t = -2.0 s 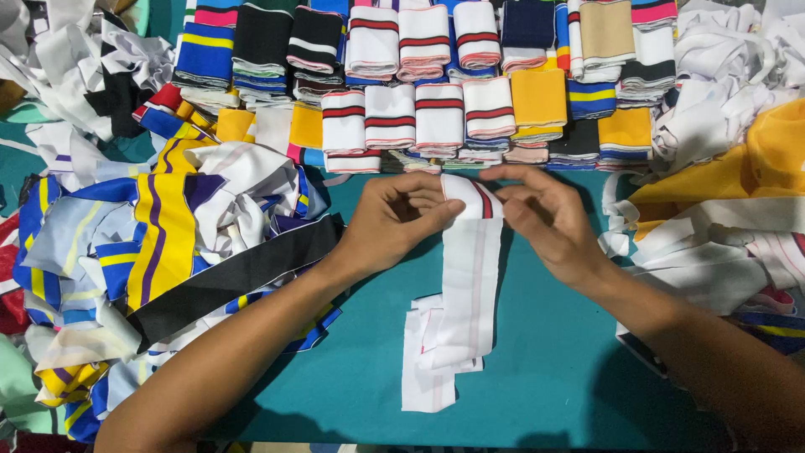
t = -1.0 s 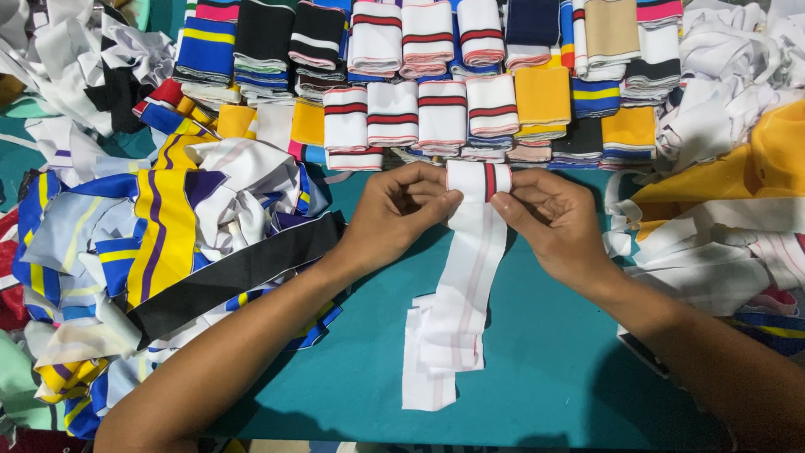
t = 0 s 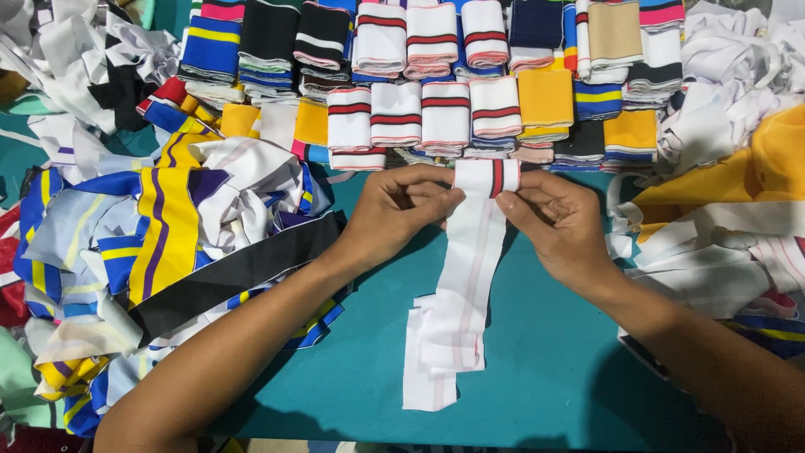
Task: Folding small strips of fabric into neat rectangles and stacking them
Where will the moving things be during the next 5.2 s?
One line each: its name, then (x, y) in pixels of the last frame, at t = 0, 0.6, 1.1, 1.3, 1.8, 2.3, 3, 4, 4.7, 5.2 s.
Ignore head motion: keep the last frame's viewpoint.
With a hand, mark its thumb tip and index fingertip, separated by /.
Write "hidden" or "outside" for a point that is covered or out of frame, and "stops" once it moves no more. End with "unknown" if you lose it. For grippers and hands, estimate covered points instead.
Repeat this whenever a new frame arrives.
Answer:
left hand: (458, 198)/(465, 176) (452, 193)/(464, 178) (449, 189)/(460, 172) (446, 196)/(461, 194) (468, 216)/(474, 183) (453, 196)/(462, 174) (457, 200)/(464, 178) (449, 197)/(466, 162) (457, 197)/(465, 178) (469, 215)/(474, 184)
right hand: (499, 193)/(492, 185) (498, 199)/(492, 182) (503, 195)/(496, 180) (514, 199)/(500, 197) (529, 197)/(506, 193) (497, 194)/(474, 198) (502, 190)/(491, 181) (524, 203)/(495, 203) (487, 206)/(473, 201) (498, 198)/(487, 192)

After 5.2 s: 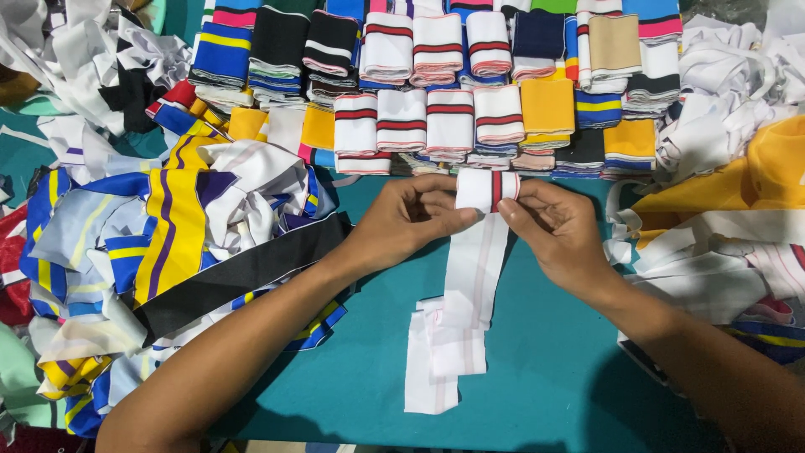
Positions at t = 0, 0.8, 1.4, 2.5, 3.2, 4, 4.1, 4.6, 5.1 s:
left hand: (474, 219)/(478, 189) (467, 206)/(468, 183) (454, 201)/(470, 191) (469, 209)/(474, 183) (467, 209)/(474, 187) (451, 212)/(472, 204) (449, 211)/(468, 204) (468, 210)/(475, 186) (475, 218)/(478, 193)
right hand: (502, 203)/(490, 197) (504, 199)/(493, 193) (513, 205)/(499, 204) (496, 204)/(487, 195) (497, 200)/(490, 189) (518, 205)/(496, 210) (523, 208)/(497, 211) (509, 210)/(501, 164) (496, 203)/(491, 191)

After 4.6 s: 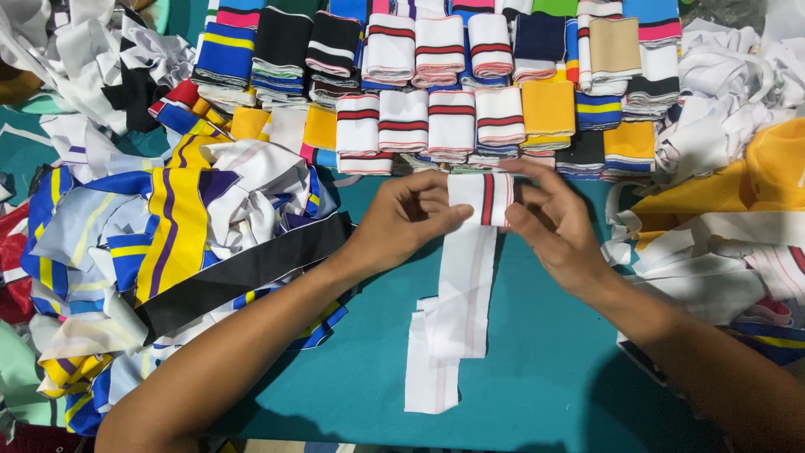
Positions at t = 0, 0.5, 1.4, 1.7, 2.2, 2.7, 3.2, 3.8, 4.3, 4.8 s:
left hand: (468, 211)/(475, 187) (475, 219)/(478, 195) (463, 210)/(471, 193) (462, 205)/(472, 187) (451, 201)/(469, 195) (466, 221)/(476, 190) (466, 208)/(474, 175) (460, 211)/(473, 186) (449, 210)/(475, 197) (464, 214)/(474, 189)
right hand: (509, 211)/(501, 166) (495, 204)/(491, 192) (505, 197)/(498, 185) (506, 198)/(497, 186) (509, 204)/(500, 199) (529, 206)/(510, 195) (496, 202)/(489, 195) (505, 202)/(497, 179) (521, 209)/(501, 209) (502, 218)/(498, 168)

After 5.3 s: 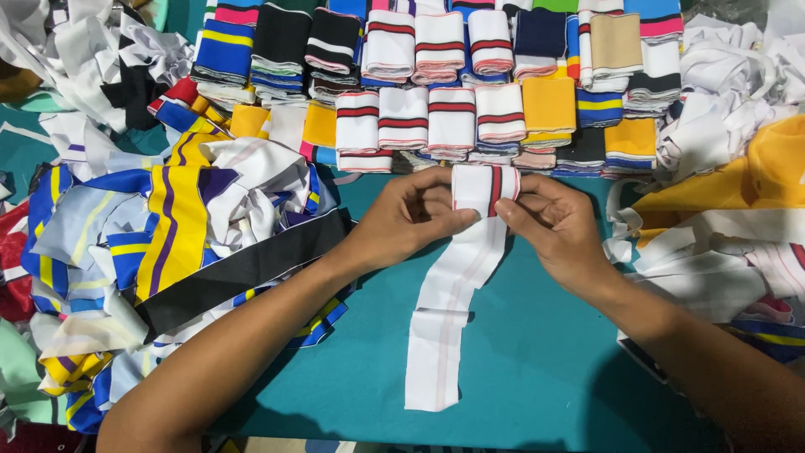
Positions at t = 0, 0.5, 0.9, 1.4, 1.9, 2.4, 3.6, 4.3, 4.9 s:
white fabric strip with red stripe: (462, 267) (462, 268) (458, 274) (457, 267) (466, 263) (463, 265) (474, 247) (468, 241) (469, 232)
left hand: (475, 217)/(483, 183) (458, 211)/(469, 189) (450, 191)/(473, 169) (460, 200)/(469, 178) (468, 206)/(476, 175) (446, 192)/(477, 176) (474, 215)/(478, 191) (450, 195)/(466, 189) (469, 209)/(472, 172)
right hand: (494, 199)/(489, 189) (501, 202)/(494, 182) (509, 213)/(500, 195) (489, 212)/(487, 185) (503, 195)/(496, 179) (515, 201)/(499, 188) (500, 198)/(496, 182) (519, 200)/(499, 184) (503, 207)/(498, 169)

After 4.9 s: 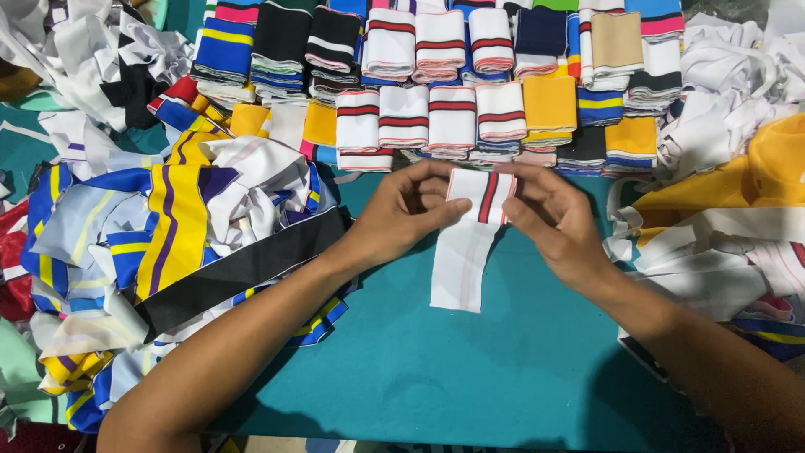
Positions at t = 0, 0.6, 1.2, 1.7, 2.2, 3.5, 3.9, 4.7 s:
white fabric strip with red stripe: (469, 230) (479, 220) (478, 219) (480, 217) (482, 221) (482, 200) (476, 209) (489, 201)
left hand: (470, 207)/(473, 170) (471, 219)/(471, 177) (471, 210)/(478, 182) (470, 207)/(477, 176) (448, 195)/(474, 188) (468, 209)/(479, 181) (444, 189)/(471, 179) (471, 216)/(474, 183)
right hand: (504, 206)/(499, 167) (500, 199)/(495, 188) (502, 203)/(496, 187) (496, 201)/(490, 181) (522, 199)/(501, 186) (494, 196)/(489, 172) (527, 190)/(496, 183) (497, 201)/(496, 186)

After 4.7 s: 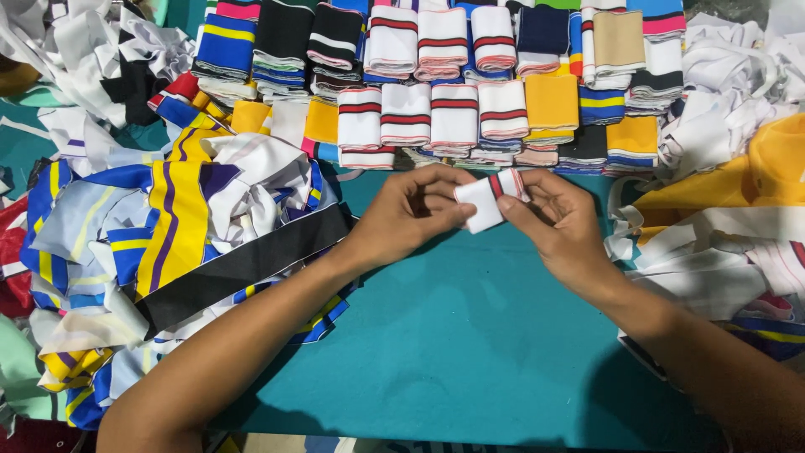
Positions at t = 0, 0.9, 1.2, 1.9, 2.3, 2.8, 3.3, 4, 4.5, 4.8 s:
white fabric strip with red stripe: (489, 200) (487, 217) (546, 97) (506, 102) (495, 108) stops
black fabric strip with pale backing: (244, 266) (244, 266) (244, 266) (244, 266) (244, 266) (260, 273) (241, 268) (336, 285) (357, 282) (487, 281)
left hand: (472, 215)/(475, 181) (475, 234)/(474, 212) (455, 218)/(482, 220) (452, 215)/(477, 229) (463, 229)/(474, 241) (347, 241)/(358, 228) (392, 241)/(395, 230) (541, 299)/(541, 303) (555, 337)/(554, 342) (504, 166)/(518, 141)
right hand: (498, 200)/(497, 185) (489, 219)/(483, 195) (554, 101)/(549, 69) (501, 106)/(512, 63) (483, 155)/(472, 102) (436, 233)/(442, 221) (432, 230)/(423, 215) (439, 235)/(430, 244) (392, 277)/(377, 287) (472, 309)/(456, 292)

